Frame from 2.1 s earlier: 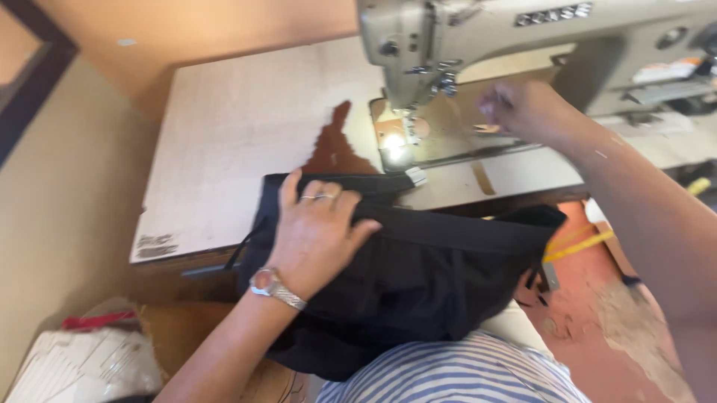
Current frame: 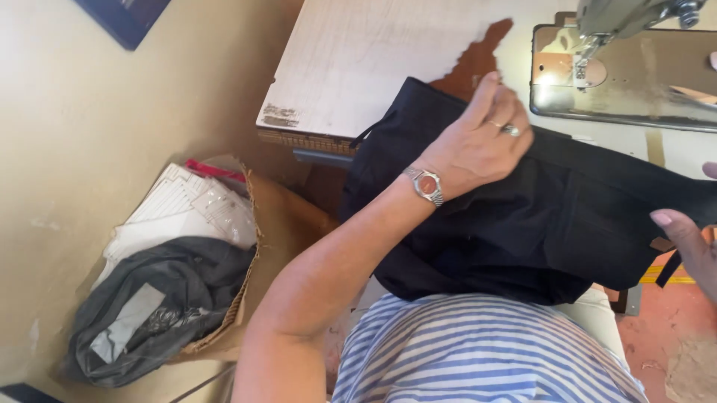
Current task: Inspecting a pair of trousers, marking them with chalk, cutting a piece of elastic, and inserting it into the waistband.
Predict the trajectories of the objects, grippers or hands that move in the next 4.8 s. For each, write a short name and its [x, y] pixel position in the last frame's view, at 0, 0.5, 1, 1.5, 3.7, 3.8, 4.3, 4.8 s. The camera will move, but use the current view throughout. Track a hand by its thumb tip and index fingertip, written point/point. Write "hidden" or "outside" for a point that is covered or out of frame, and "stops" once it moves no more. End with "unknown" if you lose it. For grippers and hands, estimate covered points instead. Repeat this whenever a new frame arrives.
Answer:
black trousers: [515, 218] [462, 191] [643, 250] [549, 246] [526, 237] [525, 235] [520, 246] [519, 245]
large black-handled shears: hidden hidden outside outside hidden outside [648, 203] [657, 207]
left hand: [522, 128]/[519, 115] [663, 287]/[650, 200] [569, 178]/[583, 71] [413, 111]/[427, 85] [605, 128]/[541, 125] [611, 129]/[546, 125] [627, 150]/[571, 150] [629, 151]/[570, 141]

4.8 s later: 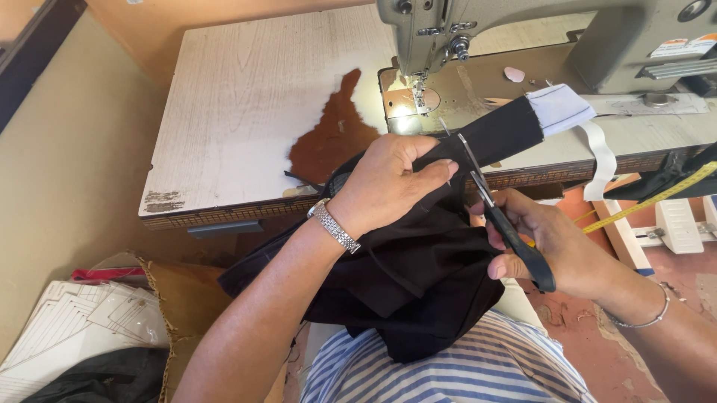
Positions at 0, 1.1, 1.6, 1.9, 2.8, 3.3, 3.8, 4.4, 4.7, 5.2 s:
black trousers: [398, 269] [396, 270] [398, 269] [399, 270] [398, 259] [427, 260] [421, 234] [445, 204] [453, 190] [450, 193]
large black-handled shears: [491, 204] [482, 207] [479, 207] [477, 209] [563, 162] [664, 119] [623, 100] [652, 118] stops
black waistband offcut with white tip: [527, 121] [491, 127] [465, 139] [495, 137] [465, 145] [465, 145] [465, 145] [467, 146] [503, 127] hidden
left hand: [453, 165]/[405, 170] [455, 172]/[399, 172] [458, 178]/[401, 176] [450, 181]/[427, 200] [416, 186]/[384, 173] [431, 216]/[427, 214] [436, 226]/[437, 217] [430, 208]/[441, 207] [439, 200]/[444, 199] [439, 190]/[438, 190]
right hand: [490, 267]/[475, 218] [474, 267]/[481, 230] [473, 268]/[473, 227] [464, 265]/[470, 223] [548, 215]/[577, 146] [711, 148]/[669, 112] [618, 115]/[594, 93] [461, 147]/[470, 146] [490, 145]/[491, 155] [542, 202]/[529, 224]

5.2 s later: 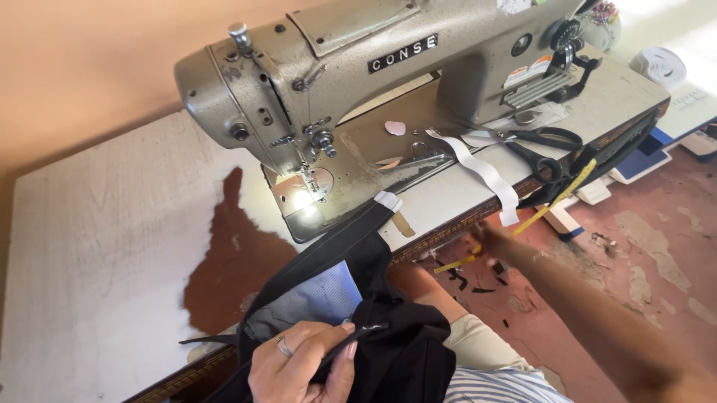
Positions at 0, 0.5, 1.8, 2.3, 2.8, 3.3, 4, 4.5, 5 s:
black trousers: [364, 330] [342, 386] outside outside outside outside outside outside outside
white elastic strip: [484, 170] [509, 209] [493, 375] [492, 387] [448, 256] [448, 260] [446, 264] [418, 278] [420, 280]
left hand: [350, 333]/[351, 331] [340, 304]/[337, 289] [378, 340]/[375, 347] outside [359, 284]/[350, 268] [358, 289]/[354, 275] [358, 289]/[355, 276] [367, 291]/[364, 278] [369, 291]/[368, 277]
right hand: [470, 228]/[467, 251] [421, 138]/[426, 126] [439, 312]/[404, 308] [439, 346]/[437, 340] [413, 255]/[416, 252] [411, 262]/[417, 259] [409, 264]/[413, 260] [397, 281]/[397, 267] [395, 283]/[380, 256]

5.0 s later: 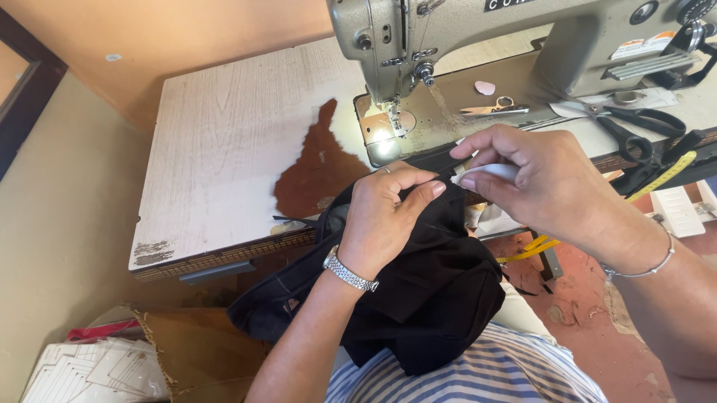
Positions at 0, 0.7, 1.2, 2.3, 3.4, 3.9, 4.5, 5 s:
white elastic strip: [491, 174] [489, 183] [499, 200] [482, 190] [486, 178] [481, 176] [452, 166] [474, 191]
left hand: [440, 186]/[439, 180] [443, 187]/[442, 185] [441, 187]/[441, 187] [443, 186]/[443, 186] [440, 206]/[401, 220] [440, 205]/[404, 226] [434, 208]/[404, 234] [435, 220]/[404, 241]
right hand: [465, 183]/[457, 158] [464, 189]/[461, 174] [465, 188]/[463, 187] [469, 190]/[465, 180] [459, 188]/[463, 167] [458, 184]/[472, 163] [463, 182]/[466, 185] [471, 210]/[462, 170]

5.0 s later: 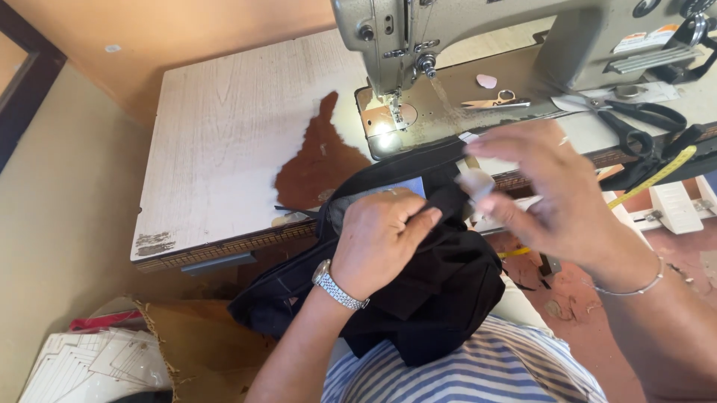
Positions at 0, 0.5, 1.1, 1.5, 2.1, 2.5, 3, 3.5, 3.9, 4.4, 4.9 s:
black trousers: [403, 280] [399, 285] [402, 287] [415, 284] [426, 283] [426, 296] [413, 302] [410, 303] [417, 302] [426, 301] [424, 304]
white elastic strip: [476, 185] [485, 202] [493, 191] [479, 192] [470, 178] [478, 194] [489, 216] [512, 219] [485, 213] [477, 213] hidden
left hand: [437, 213]/[406, 234] [442, 223]/[429, 225] [433, 219]/[421, 215] [430, 214]/[421, 220] [433, 228]/[426, 235] [440, 234]/[434, 229] [449, 245]/[415, 234] [433, 248]/[421, 244] [429, 248]/[410, 266] [431, 250]/[418, 265] [431, 251]/[421, 258]
right hand: [473, 203]/[464, 163] [458, 217]/[455, 213] [466, 193]/[464, 185] [486, 185]/[498, 168] [494, 189]/[490, 181] [463, 236]/[464, 209] [455, 231]/[434, 218] [470, 221]/[460, 216] [487, 203]/[506, 184] [490, 203]/[485, 216] [471, 237]/[471, 212]

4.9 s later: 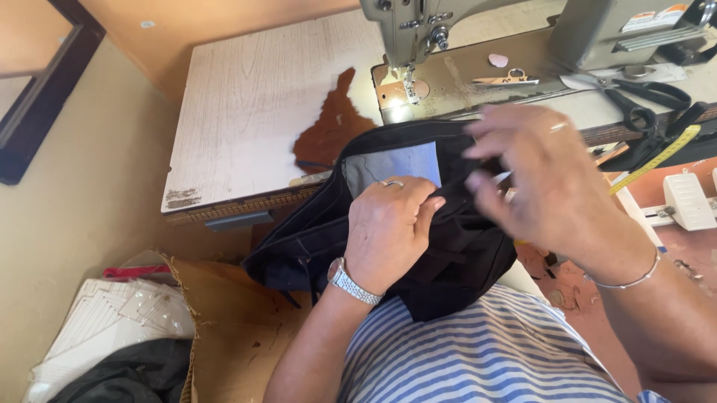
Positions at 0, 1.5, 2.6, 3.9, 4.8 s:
white elastic strip: hidden hidden [495, 172] [505, 191] [500, 176]
left hand: [434, 199]/[425, 204] [439, 212]/[423, 222] [434, 207]/[412, 234] [440, 215]/[427, 215] [416, 199]/[415, 199]
right hand: [471, 180]/[472, 157] [462, 195]/[452, 194] [514, 140]/[502, 141] [466, 200]/[456, 192] [510, 157]/[511, 155]

